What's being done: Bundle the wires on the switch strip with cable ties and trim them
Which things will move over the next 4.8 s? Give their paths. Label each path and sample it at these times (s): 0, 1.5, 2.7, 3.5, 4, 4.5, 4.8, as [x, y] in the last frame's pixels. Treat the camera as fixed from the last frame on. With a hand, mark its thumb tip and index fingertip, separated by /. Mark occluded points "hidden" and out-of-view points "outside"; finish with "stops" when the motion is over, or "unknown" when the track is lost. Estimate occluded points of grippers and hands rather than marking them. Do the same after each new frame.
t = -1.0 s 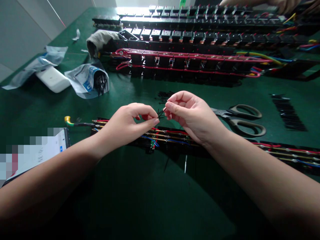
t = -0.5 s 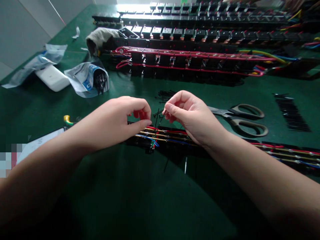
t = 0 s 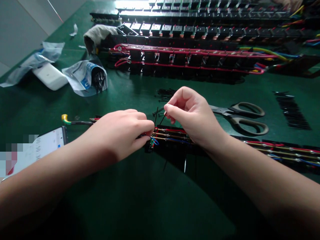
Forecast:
black cable tie: [163, 117] [159, 125] [155, 134] [156, 135] stops
left hand: [148, 134]/[144, 137] [153, 137]/[148, 138] [152, 144]/[153, 147] [154, 143]/[153, 143] [155, 139]/[151, 144] stops
right hand: [164, 107]/[170, 107] [158, 119]/[165, 119] [159, 132]/[159, 132] [160, 136]/[158, 135] stops

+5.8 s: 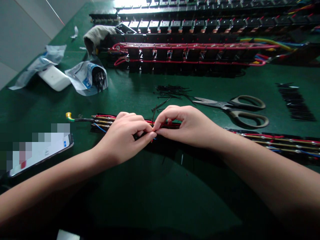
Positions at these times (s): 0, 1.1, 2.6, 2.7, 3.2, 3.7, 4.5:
left hand: [153, 131]/[148, 138] [153, 129]/[147, 134] [151, 129]/[150, 132] [150, 130]/[150, 131] [150, 136]/[153, 138] [148, 141]/[153, 144] [154, 136]/[153, 128]
right hand: [160, 130]/[156, 131] [159, 129]/[156, 130] [160, 122]/[157, 124] [160, 123]/[156, 125] [153, 137]/[154, 133] [156, 135]/[154, 134] [158, 133]/[155, 134]

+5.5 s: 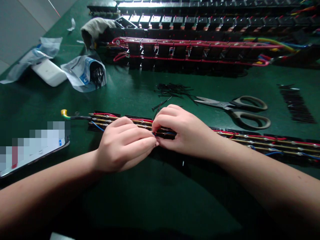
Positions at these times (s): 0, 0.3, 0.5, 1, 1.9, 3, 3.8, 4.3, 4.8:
scissors with grey-black handles: [235, 109] [235, 109] [235, 109] [235, 109] [235, 109] [236, 109] [241, 101] [190, 128] [178, 129]
left hand: [153, 142]/[154, 143] [154, 146]/[156, 147] [153, 152]/[153, 151] [151, 145]/[146, 150] [153, 148]/[148, 128] [155, 149]/[150, 127] [152, 139]/[159, 118] [150, 141]/[157, 114] [146, 137]/[157, 115]
right hand: [155, 136]/[155, 134] [157, 134]/[155, 133] [157, 133]/[155, 133] [158, 133]/[155, 134] [173, 117]/[165, 114] [261, 106]/[252, 104] [232, 123]/[248, 98] [185, 147]/[202, 126] [172, 147]/[186, 126]

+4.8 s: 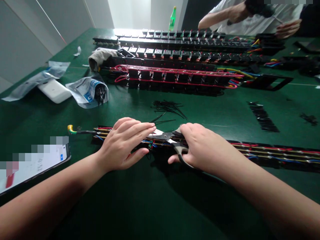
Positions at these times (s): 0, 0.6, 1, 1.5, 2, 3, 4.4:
scissors with grey-black handles: [173, 140] [170, 140] [169, 139] [170, 138] [170, 139] hidden [198, 161]
left hand: [147, 148]/[155, 129] [146, 148]/[155, 130] [147, 148]/[158, 131] [145, 145]/[157, 130] [144, 140]/[153, 129] [147, 152]/[149, 152] [151, 168]/[148, 170]
right hand: [168, 157]/[179, 138] [166, 152]/[176, 136] [167, 151]/[176, 138] [170, 147]/[177, 137] [166, 152]/[177, 136] unknown

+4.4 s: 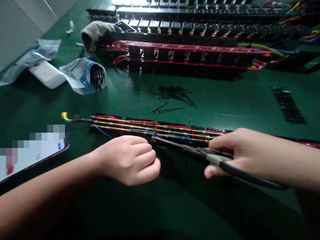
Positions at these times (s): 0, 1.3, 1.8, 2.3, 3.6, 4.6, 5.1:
scissors with grey-black handles: [210, 155] hidden hidden hidden hidden [237, 155] [230, 153]
left hand: [155, 161]/[152, 163] [179, 170]/[179, 164] [184, 159]/[190, 159] [185, 163]/[188, 160] [191, 129]/[194, 131] [203, 116]/[200, 122] [204, 117]/[201, 122]

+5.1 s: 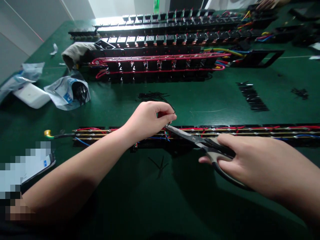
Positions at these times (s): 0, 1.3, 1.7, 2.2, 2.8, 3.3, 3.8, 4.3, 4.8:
scissors with grey-black handles: [206, 145] [194, 109] stops
bunch of black cable tie offcuts: [160, 166] [160, 166] [166, 169] [169, 161] [173, 149] [176, 149] [176, 148] [177, 146] [181, 140]
left hand: [174, 116]/[173, 121] [159, 165]/[161, 166] [161, 164]/[159, 165] [168, 159]/[171, 160] [186, 152]/[171, 148] [177, 154]/[171, 149] [174, 160]/[176, 156] [177, 166]/[177, 152] [175, 167]/[177, 156]
right hand: [206, 155]/[222, 156] [204, 112]/[196, 106] [213, 101]/[204, 99] [196, 129]/[192, 134] [173, 152]/[175, 150] [177, 151]/[176, 154] [176, 158]/[170, 161] [172, 153]/[170, 155] [174, 145]/[176, 149]

